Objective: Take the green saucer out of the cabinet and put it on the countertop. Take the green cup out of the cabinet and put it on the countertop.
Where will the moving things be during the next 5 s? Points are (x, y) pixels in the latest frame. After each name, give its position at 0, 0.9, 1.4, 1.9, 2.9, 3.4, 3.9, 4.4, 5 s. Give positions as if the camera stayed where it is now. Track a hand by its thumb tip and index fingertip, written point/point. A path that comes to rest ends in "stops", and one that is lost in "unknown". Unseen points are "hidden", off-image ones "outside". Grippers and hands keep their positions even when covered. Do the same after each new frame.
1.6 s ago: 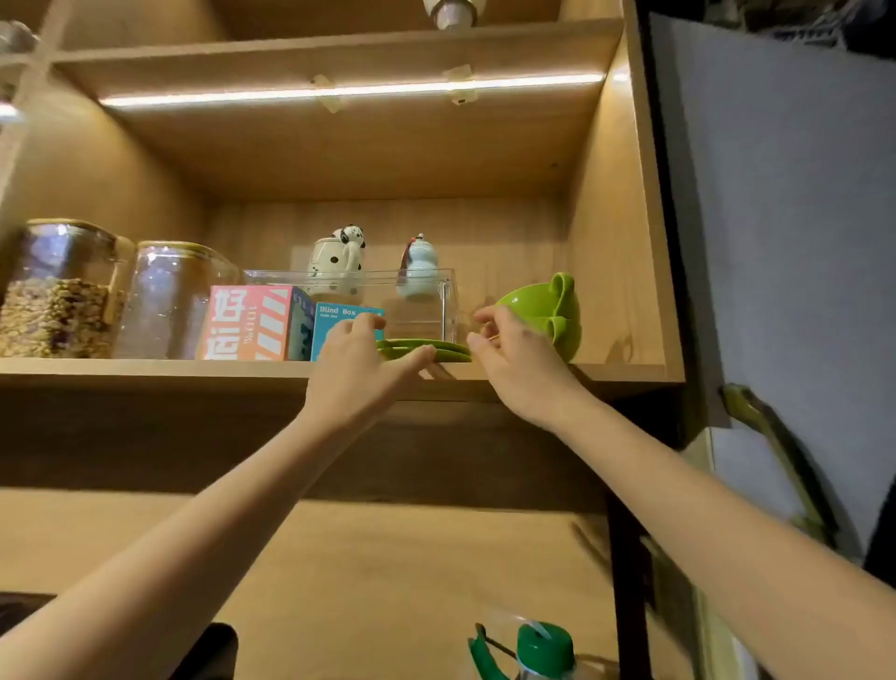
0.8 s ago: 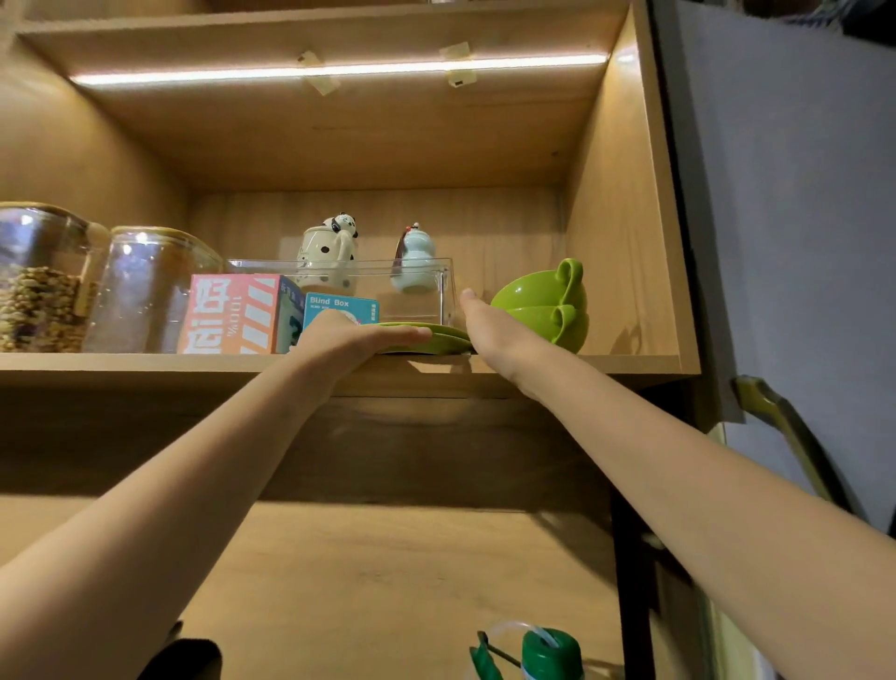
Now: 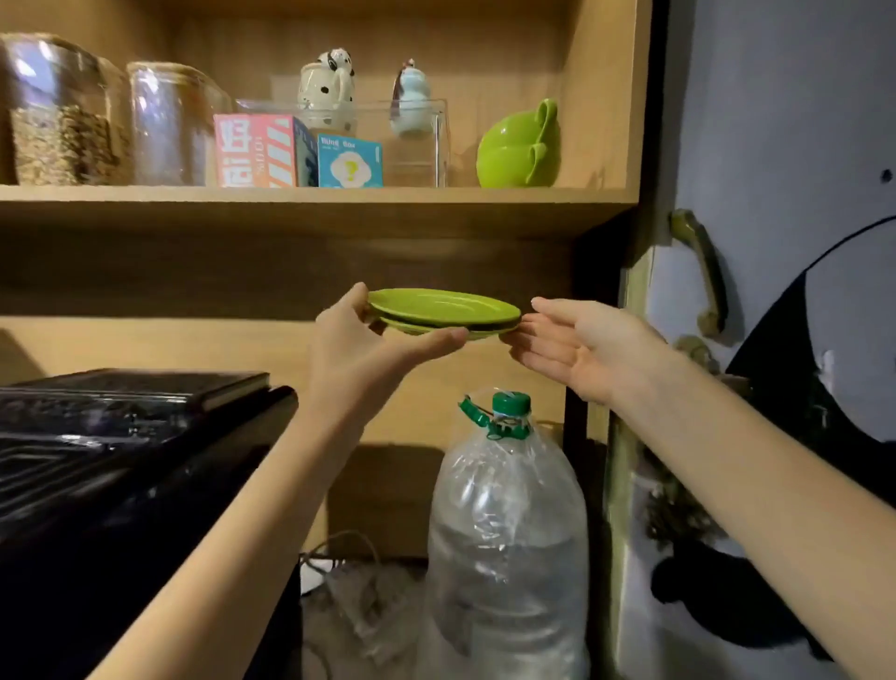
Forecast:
green saucer: (442, 306) outside outside outside hidden hidden hidden hidden hidden
green saucer: (442, 324) outside outside outside hidden hidden hidden hidden hidden
green cup: (518, 137) (518, 137) (518, 137) (518, 137) (518, 137) (518, 137) (529, 133) (527, 123) (553, 105)
green cup: (517, 167) (517, 167) (517, 167) (517, 167) (517, 167) (517, 167) (526, 170) (525, 163) (552, 161)
left hand: (470, 332)/(392, 280) outside outside outside (523, 338)/(520, 367) (509, 145)/(493, 152) (539, 134)/(506, 154) (535, 121)/(497, 146) (570, 112)/(515, 143)
right hand: (527, 314)/(519, 323) outside outside outside (527, 364)/(518, 348) (580, 159)/(572, 144) (555, 119)/(545, 138) (564, 111)/(557, 133) (621, 102)/(591, 137)

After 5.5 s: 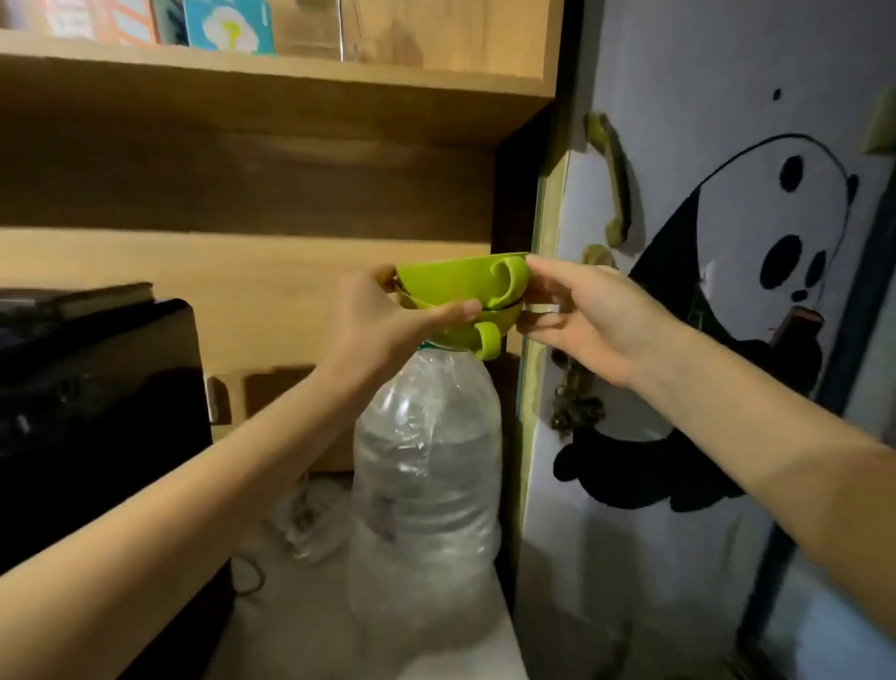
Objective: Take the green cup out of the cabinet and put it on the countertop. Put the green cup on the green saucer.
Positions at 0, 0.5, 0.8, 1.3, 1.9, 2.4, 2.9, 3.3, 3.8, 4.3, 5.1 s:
green cup: (461, 280) (443, 616) outside outside outside outside outside outside outside outside outside
green cup: (463, 327) (438, 669) outside outside outside stops
left hand: (483, 311)/(448, 288) (458, 679)/(398, 583) outside outside outside outside outside outside outside outside outside
right hand: (520, 265)/(506, 278) (497, 598)/(485, 604) outside outside outside outside outside outside outside outside outside

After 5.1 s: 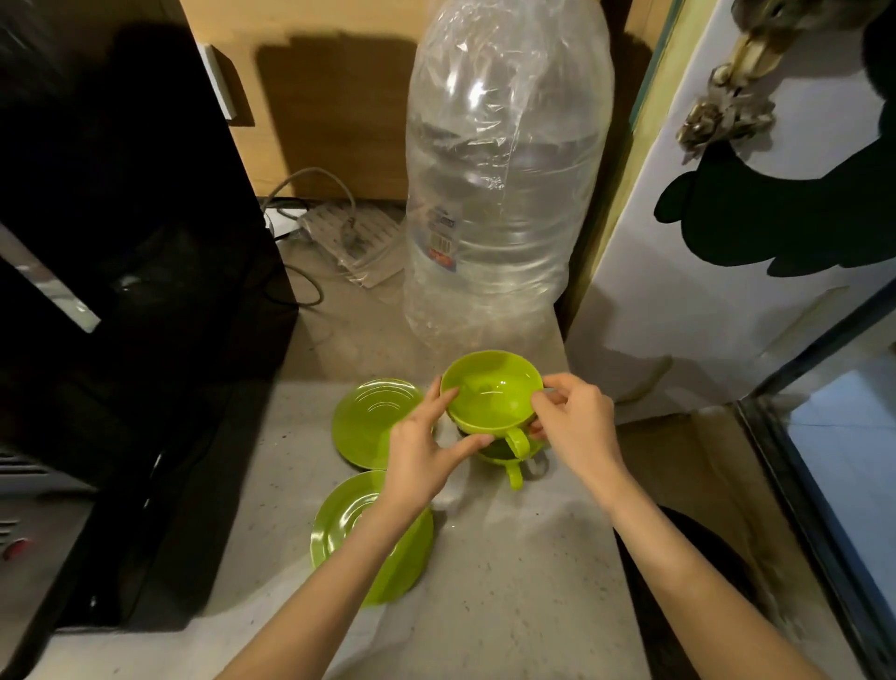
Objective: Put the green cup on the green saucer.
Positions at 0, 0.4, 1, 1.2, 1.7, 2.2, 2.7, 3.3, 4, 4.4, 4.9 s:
green saucer: (372, 537) (372, 537) (372, 537) (372, 537) (372, 537) (372, 537) (372, 537) (372, 537) (372, 537) (377, 550) (367, 567)
green cup: (491, 393) (393, 389) (380, 410) stops
green cup: (504, 442) (504, 442) (504, 442) (504, 442) (502, 418) (503, 421) (425, 431) (361, 531) (370, 523) (369, 521) (356, 530)
left hand: (490, 440)/(457, 384) (397, 442)/(361, 390) (384, 463)/(349, 411) (386, 460)/(351, 409) (523, 478)/(475, 371) (518, 470)/(467, 393) (455, 497)/(365, 396) (385, 606)/(304, 503) (303, 537)/(282, 507) (331, 571)/(321, 544) (316, 605)/(311, 559)
right hand: (535, 397)/(527, 389) (434, 389)/(435, 379) (417, 404)/(419, 400) (417, 405)/(420, 399) (546, 397)/(546, 379) (540, 421)/(537, 410) (477, 418)/(474, 405) (412, 509)/(411, 501) (447, 489)/(443, 493) (430, 538)/(425, 521) (421, 547)/(420, 530)

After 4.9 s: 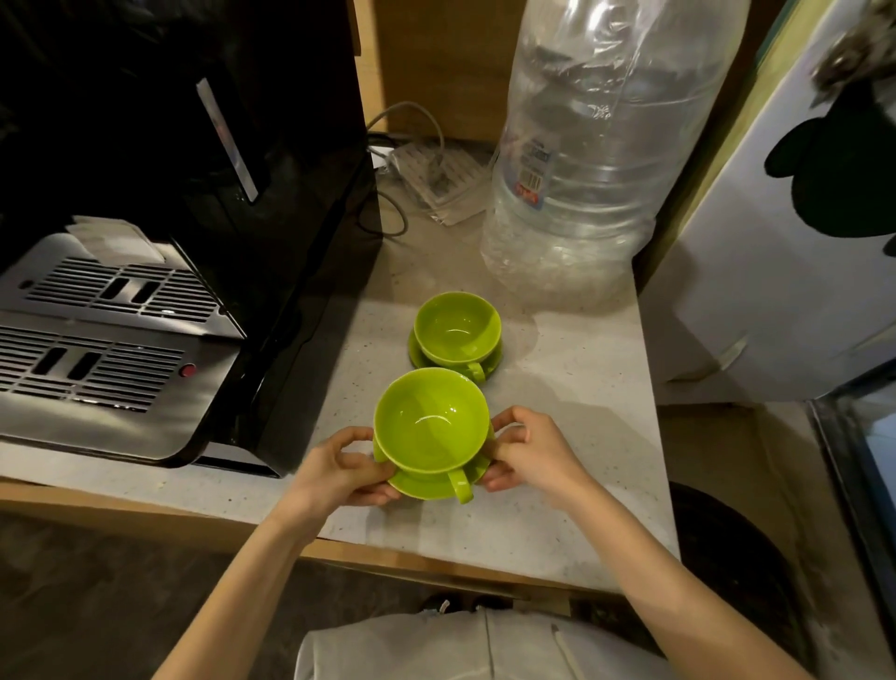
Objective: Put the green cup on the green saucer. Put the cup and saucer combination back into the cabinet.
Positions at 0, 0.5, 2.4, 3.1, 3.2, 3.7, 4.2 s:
green saucer: (433, 460) (486, 222) hidden hidden hidden hidden hidden
green cup: (431, 421) (486, 141) hidden hidden hidden hidden hidden
left hand: (396, 470)/(391, 438) (424, 213)/(435, 185) unknown
right hand: (484, 449)/(484, 434) (563, 190)/(566, 187) unknown

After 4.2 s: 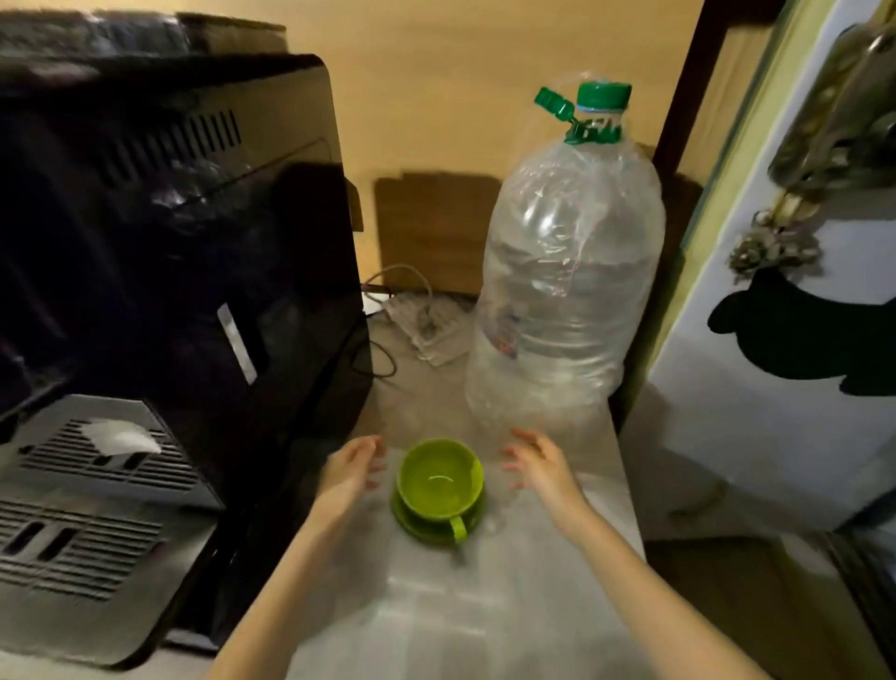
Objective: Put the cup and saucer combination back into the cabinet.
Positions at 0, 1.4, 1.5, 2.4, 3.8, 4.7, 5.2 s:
green saucer: (438, 506) (498, 325) (511, 265) outside outside outside outside
green cup: (440, 480) (503, 285) (514, 221) outside outside outside outside
left hand: (369, 443)/(381, 445) (457, 321)/(459, 317) (462, 264)/(469, 265) outside outside outside outside
right hand: (514, 451)/(509, 436) (545, 321)/(541, 315) (563, 255)/(558, 257) outside outside outside outside

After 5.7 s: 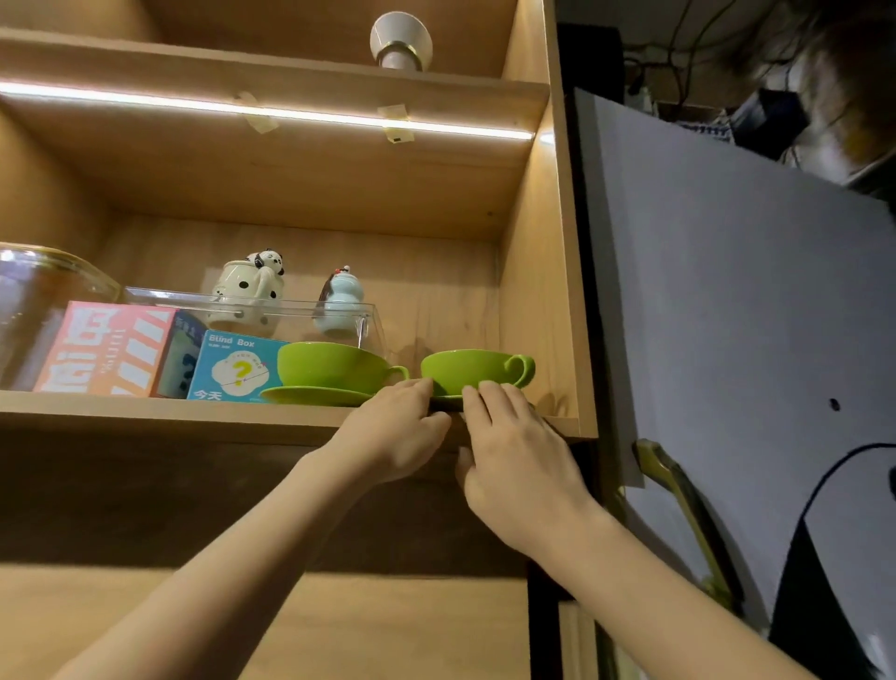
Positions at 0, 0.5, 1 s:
left hand: (442, 409)/(434, 383) (446, 428)/(464, 375) (450, 432)/(467, 374)
right hand: (460, 443)/(458, 374) (506, 433)/(491, 379) (505, 424)/(499, 382)

